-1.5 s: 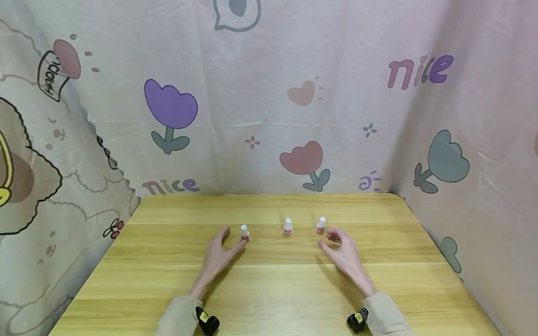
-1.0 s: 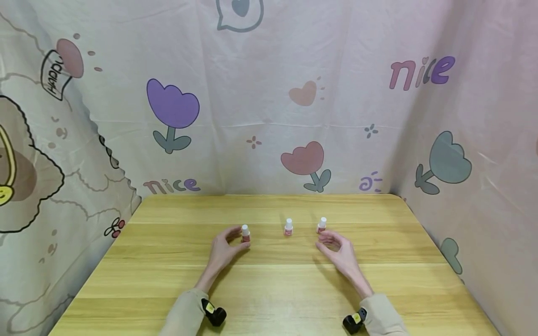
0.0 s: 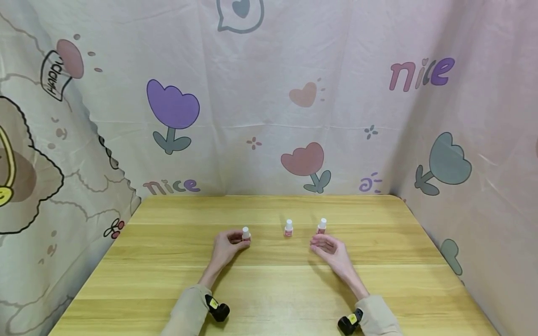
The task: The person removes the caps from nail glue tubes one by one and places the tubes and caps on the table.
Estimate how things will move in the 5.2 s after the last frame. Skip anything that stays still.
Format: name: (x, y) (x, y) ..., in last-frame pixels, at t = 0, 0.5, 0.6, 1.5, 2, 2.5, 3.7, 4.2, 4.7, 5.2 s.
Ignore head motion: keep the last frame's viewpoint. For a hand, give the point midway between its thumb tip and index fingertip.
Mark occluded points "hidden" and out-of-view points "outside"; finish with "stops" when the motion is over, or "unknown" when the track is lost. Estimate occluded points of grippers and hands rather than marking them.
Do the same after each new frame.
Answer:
small nail glue bottle with pink label: (246, 239) (251, 243) (254, 245) (267, 252) (273, 256) stops
white nail glue cap with brush: (245, 231) (251, 237) (253, 238) (267, 245) (274, 248) stops
left hand: (242, 241) (248, 248) (250, 249) (263, 257) (270, 260) (273, 260) stops
right hand: (309, 245) (304, 247) (304, 247) (294, 249) (283, 250) (276, 253) (272, 254) stops

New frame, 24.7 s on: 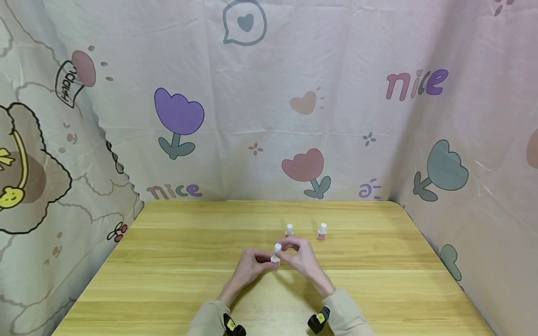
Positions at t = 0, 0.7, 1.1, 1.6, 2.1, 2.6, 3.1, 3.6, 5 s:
white nail glue cap with brush: (277, 248) (279, 247) (281, 244) (284, 241) (287, 238) (289, 237) (289, 239) (287, 242) (283, 244)
right hand: (271, 252) (272, 250) (275, 247) (278, 243) (282, 241) (284, 239) (283, 240) (281, 244) (277, 246)

